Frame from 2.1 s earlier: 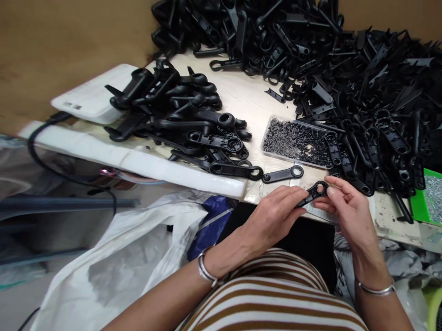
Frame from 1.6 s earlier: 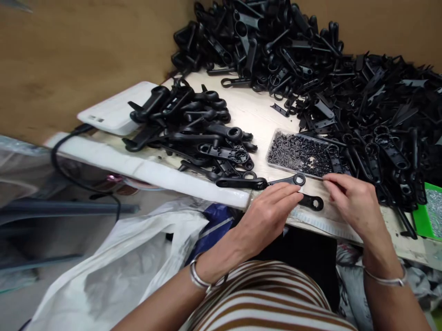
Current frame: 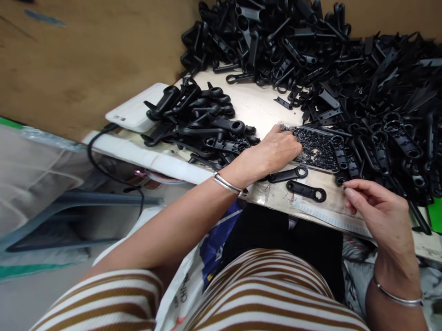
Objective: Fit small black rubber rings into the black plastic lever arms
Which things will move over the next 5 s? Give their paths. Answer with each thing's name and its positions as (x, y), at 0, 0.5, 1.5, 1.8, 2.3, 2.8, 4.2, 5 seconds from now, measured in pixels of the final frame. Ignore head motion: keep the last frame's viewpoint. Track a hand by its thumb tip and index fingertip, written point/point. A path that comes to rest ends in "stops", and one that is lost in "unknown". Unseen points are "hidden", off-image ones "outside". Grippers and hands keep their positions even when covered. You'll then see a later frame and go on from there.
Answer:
black plastic lever arm: (306, 190) (306, 190) hidden hidden hidden hidden (306, 190) (313, 200)
right hand: (346, 190)/(343, 186) (341, 193)/(338, 187) (332, 204)/(336, 198) (329, 204)/(332, 199) (332, 206)/(335, 199) (329, 206)/(332, 204) (333, 207)/(330, 205) (333, 207)/(329, 209)

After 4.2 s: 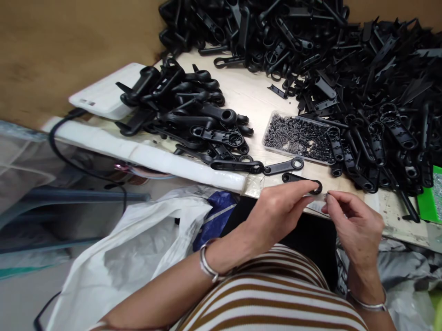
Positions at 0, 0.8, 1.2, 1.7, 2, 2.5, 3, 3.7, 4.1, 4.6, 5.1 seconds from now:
black plastic lever arm: (302, 182) (308, 192) (307, 191) (306, 191) (306, 191) (305, 191) (306, 191) (309, 184) (303, 177) (298, 177) (293, 178)
left hand: (310, 196)/(318, 191) (300, 195)/(301, 201) (298, 196)/(301, 204) (298, 197)/(301, 204) (300, 198)/(301, 205) (300, 198)/(302, 205) (300, 198)/(300, 205) (304, 206)/(307, 209) (294, 190)/(301, 190) (305, 190)/(316, 188) (294, 177)/(301, 178)
right hand: (329, 198)/(326, 196) (329, 198)/(325, 200) (323, 198)/(320, 199) (319, 199)/(316, 205) (320, 196)/(317, 197) (320, 195)/(317, 200) (318, 197)/(315, 199) (327, 194)/(324, 195) (328, 193)/(324, 192) (319, 190)/(313, 192) (316, 159)/(311, 161)

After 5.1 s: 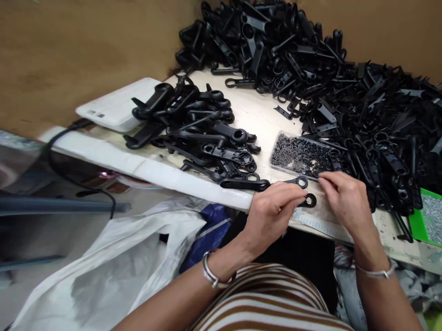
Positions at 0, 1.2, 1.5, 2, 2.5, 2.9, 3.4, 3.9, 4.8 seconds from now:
left hand: (303, 198)/(309, 200) (309, 197)/(305, 189) (308, 195)/(303, 187) (313, 194)/(306, 188) (314, 195)/(305, 188) (314, 201)/(309, 191) (308, 202)/(309, 192) stops
right hand: (321, 180)/(315, 181) (318, 171)/(314, 177) (320, 168)/(316, 171) (322, 165)/(313, 161) (318, 185)/(316, 182) (315, 198)/(315, 191) (315, 203)/(314, 200) (316, 204)/(315, 201) (318, 207)/(315, 206)

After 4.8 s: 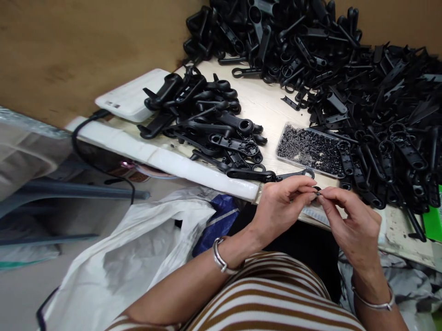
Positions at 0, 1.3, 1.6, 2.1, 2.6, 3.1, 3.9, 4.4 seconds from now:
left hand: (314, 196)/(317, 186) (304, 201)/(306, 207) (307, 204)/(308, 212) (309, 206)/(310, 209) (311, 201)/(318, 197) (307, 202)/(313, 197) (305, 205)/(314, 193) (305, 204)/(313, 193)
right hand: (324, 199)/(322, 198) (333, 206)/(331, 208) (326, 206)/(322, 208) (329, 205)/(325, 207) (326, 206)/(321, 207) (321, 205)/(318, 210) (330, 208)/(325, 209) (319, 206)/(318, 209)

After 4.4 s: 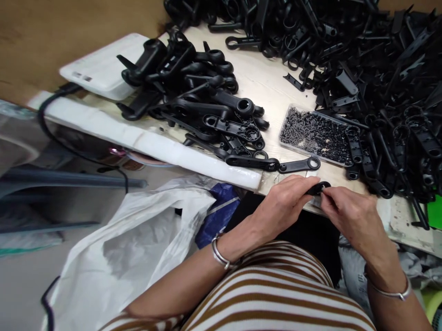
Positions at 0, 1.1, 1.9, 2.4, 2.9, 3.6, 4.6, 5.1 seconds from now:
black plastic lever arm: (314, 189) (314, 190) (314, 190) (313, 191) (326, 201) (331, 204) (388, 223) outside
left hand: (311, 194)/(320, 183) (311, 195)/(320, 185) (312, 195)/(319, 186) (310, 193)/(318, 187) (328, 207)/(337, 203) (333, 208)/(342, 203) (323, 194)/(335, 192) (313, 180)/(321, 178)
right hand: (325, 196)/(323, 199) (324, 193)/(321, 203) (324, 191)/(325, 205) (322, 194)/(319, 204) (337, 205)/(341, 182) (346, 206)/(338, 189) (401, 222)/(400, 199) outside

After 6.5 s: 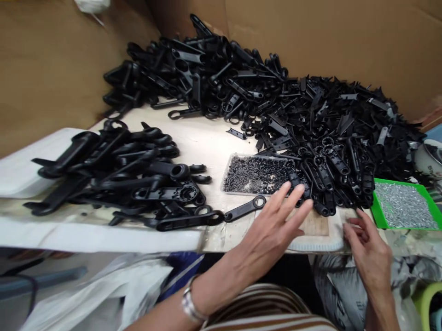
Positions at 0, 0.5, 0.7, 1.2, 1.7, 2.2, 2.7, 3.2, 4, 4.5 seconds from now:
black plastic lever arm: (245, 209) (245, 209) (245, 209) (245, 209) (245, 209) (245, 209) (275, 225) (265, 218) stops
bunch of black lever arms: (330, 177) (333, 175) (334, 173) (336, 166) (338, 167) (309, 166) stops
left hand: (297, 227)/(309, 204) (319, 203)/(336, 188) (317, 203)/(333, 183) (313, 198)/(331, 175) (315, 200)/(330, 182) (239, 213)/(238, 216) (248, 230)/(262, 232) (260, 224)/(261, 219) (248, 181)/(253, 189) (257, 186)/(258, 193)
right hand: (346, 227)/(355, 211) (329, 210)/(336, 194) (329, 205)/(334, 189) (325, 199)/(332, 181) (356, 207)/(352, 194) (316, 222)/(313, 212) (288, 224)/(284, 209) (285, 199)/(281, 195) (274, 180)/(269, 185) (278, 187)/(277, 189)

